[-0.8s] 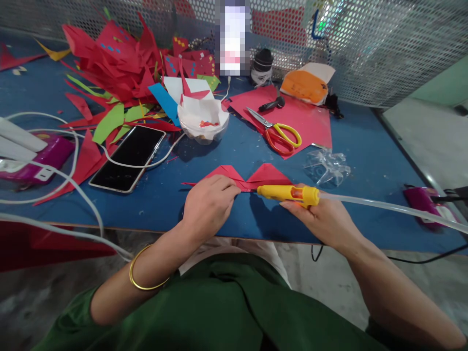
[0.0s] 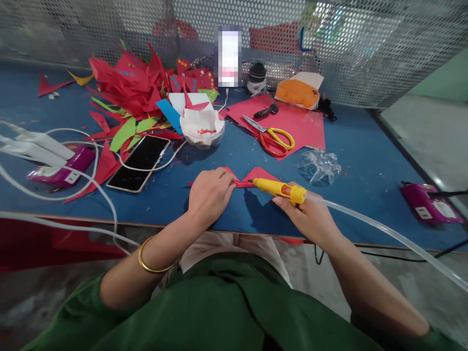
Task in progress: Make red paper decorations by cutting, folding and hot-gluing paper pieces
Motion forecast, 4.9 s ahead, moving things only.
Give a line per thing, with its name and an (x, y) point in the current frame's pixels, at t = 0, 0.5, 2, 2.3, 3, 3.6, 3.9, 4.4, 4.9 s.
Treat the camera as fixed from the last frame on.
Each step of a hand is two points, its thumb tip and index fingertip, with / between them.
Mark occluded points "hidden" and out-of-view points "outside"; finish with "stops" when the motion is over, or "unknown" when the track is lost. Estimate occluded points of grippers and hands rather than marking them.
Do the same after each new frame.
yellow hot glue gun: (284, 190) (285, 194) (297, 192) (306, 173) (318, 175) (326, 181) (334, 192) (325, 195) (331, 198)
folded red paper decoration: (241, 182) (243, 182) (242, 181) (241, 181) (258, 178) (242, 173) stops
left hand: (235, 183)/(233, 185) (239, 193)/(242, 190) (237, 200)/(244, 188) (237, 200)/(245, 188) (258, 188)/(256, 186) (270, 187)/(266, 190) stops
right hand: (274, 197)/(275, 199) (275, 200)/(274, 201) (289, 197)/(285, 205) (292, 178)/(298, 194) (307, 176)/(306, 195) (316, 181)/(309, 199) (322, 195)/(320, 211) (310, 200)/(320, 217) (315, 202)/(332, 224)

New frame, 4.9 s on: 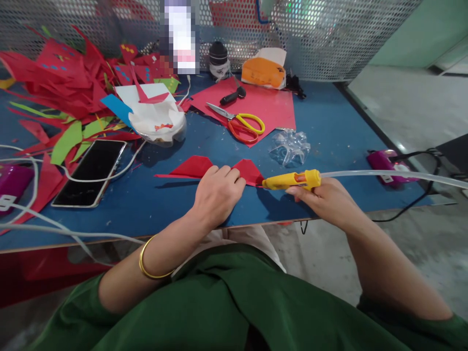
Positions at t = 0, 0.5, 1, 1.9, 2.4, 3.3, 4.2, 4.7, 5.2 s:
yellow hot glue gun: (298, 180) (313, 174) (307, 174) (309, 140) (292, 128) (298, 136) stops
folded red paper decoration: (208, 169) (208, 166) (210, 169) (220, 172) stops
left hand: (238, 181)/(238, 186) (247, 180)/(239, 185) (247, 180)/(247, 181) (264, 209)/(250, 191) (261, 205)/(252, 186) (229, 197)/(229, 182) (223, 196)/(229, 174) (219, 197)/(232, 176) (218, 199)/(233, 178)
right hand: (283, 187)/(303, 205) (299, 178)/(297, 195) (297, 179)/(293, 190) (306, 150)/(307, 146) (305, 138)/(299, 131) (255, 198)/(249, 179) (255, 200)/(250, 181) (265, 196)/(258, 173) (256, 201)/(247, 183)

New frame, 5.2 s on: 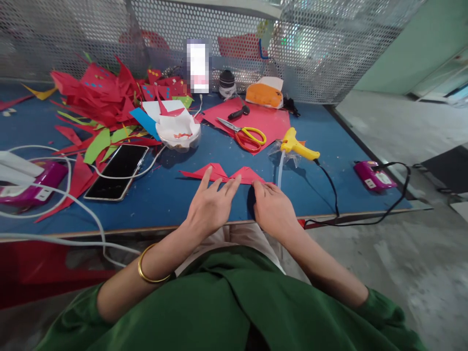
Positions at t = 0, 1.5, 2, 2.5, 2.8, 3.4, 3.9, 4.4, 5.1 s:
left hand: (228, 197)/(241, 179) (213, 179)/(215, 176) (224, 173)/(218, 179) (211, 132)/(227, 136) (213, 134)/(232, 139) (215, 136)/(237, 142) (220, 134)/(244, 148) (233, 141)/(233, 152) (192, 182)/(194, 181)
right hand: (260, 200)/(251, 185) (248, 197)/(233, 178) (241, 190)/(236, 175) (238, 135)/(233, 137) (237, 141)/(235, 144) (251, 129)/(252, 140) (241, 140)/(244, 149) (242, 139)/(243, 142) (299, 156)/(297, 145)

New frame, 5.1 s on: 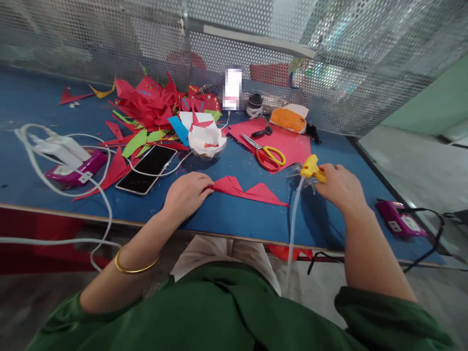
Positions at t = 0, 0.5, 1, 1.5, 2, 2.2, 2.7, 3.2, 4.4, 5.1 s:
yellow hot glue gun: (314, 170) (351, 149) (266, 183) (256, 198) (250, 201) (248, 200) (251, 200) (255, 200) hidden (311, 170)
folded red paper decoration: (244, 193) (242, 183) (229, 180) (246, 185) (245, 188) (244, 188) (244, 189) (243, 189) (245, 185) (243, 182)
left hand: (213, 188)/(213, 187) (215, 190)/(215, 192) (212, 192)/(215, 194) (210, 198)/(217, 197) (204, 198)/(215, 198) (202, 199)/(214, 198) (202, 198)/(213, 198) (202, 197)/(213, 197) (207, 191)/(212, 189) (209, 188)/(210, 180)
right hand: (320, 182)/(319, 170) (333, 162)/(336, 156) (255, 190)/(255, 200) (242, 204)/(246, 206) (236, 205)/(243, 209) (234, 205)/(240, 208) (236, 205)/(241, 208) (238, 205)/(246, 208) unknown

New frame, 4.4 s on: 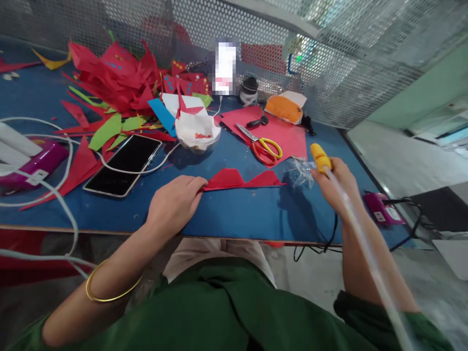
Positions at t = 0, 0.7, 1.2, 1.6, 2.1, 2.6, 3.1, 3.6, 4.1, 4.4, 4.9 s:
folded red paper decoration: (243, 182) (240, 179) (237, 180) (238, 180) (230, 179) (222, 155) (237, 164) (232, 166) (235, 175) stops
left hand: (200, 191)/(205, 187) (202, 187)/(203, 177) (209, 195)/(212, 192) (208, 200)/(214, 194) (212, 197)/(215, 200) (235, 161)/(228, 172) (240, 154)/(234, 162) (240, 155)/(233, 164) (245, 165)/(242, 172) stops

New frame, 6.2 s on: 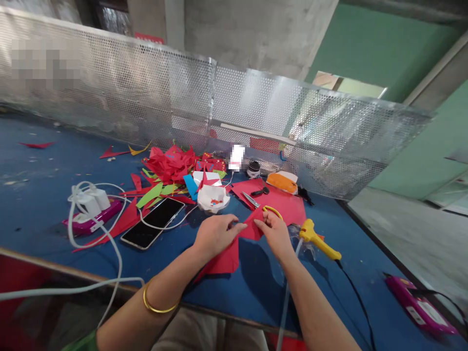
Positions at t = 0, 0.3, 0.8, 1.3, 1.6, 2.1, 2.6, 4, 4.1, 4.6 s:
folded red paper decoration: (241, 235) (234, 237) (240, 234) (237, 239) (235, 242) (231, 241) (235, 241) (238, 236) stops
left hand: (245, 224)/(241, 226) (209, 189)/(208, 185) (241, 160)/(255, 161) (276, 208)/(273, 213) (247, 219)/(241, 228) (244, 228)/(238, 232) (245, 229)/(239, 234) (248, 228)/(236, 235) (248, 229)/(238, 236) (249, 233)/(238, 238)

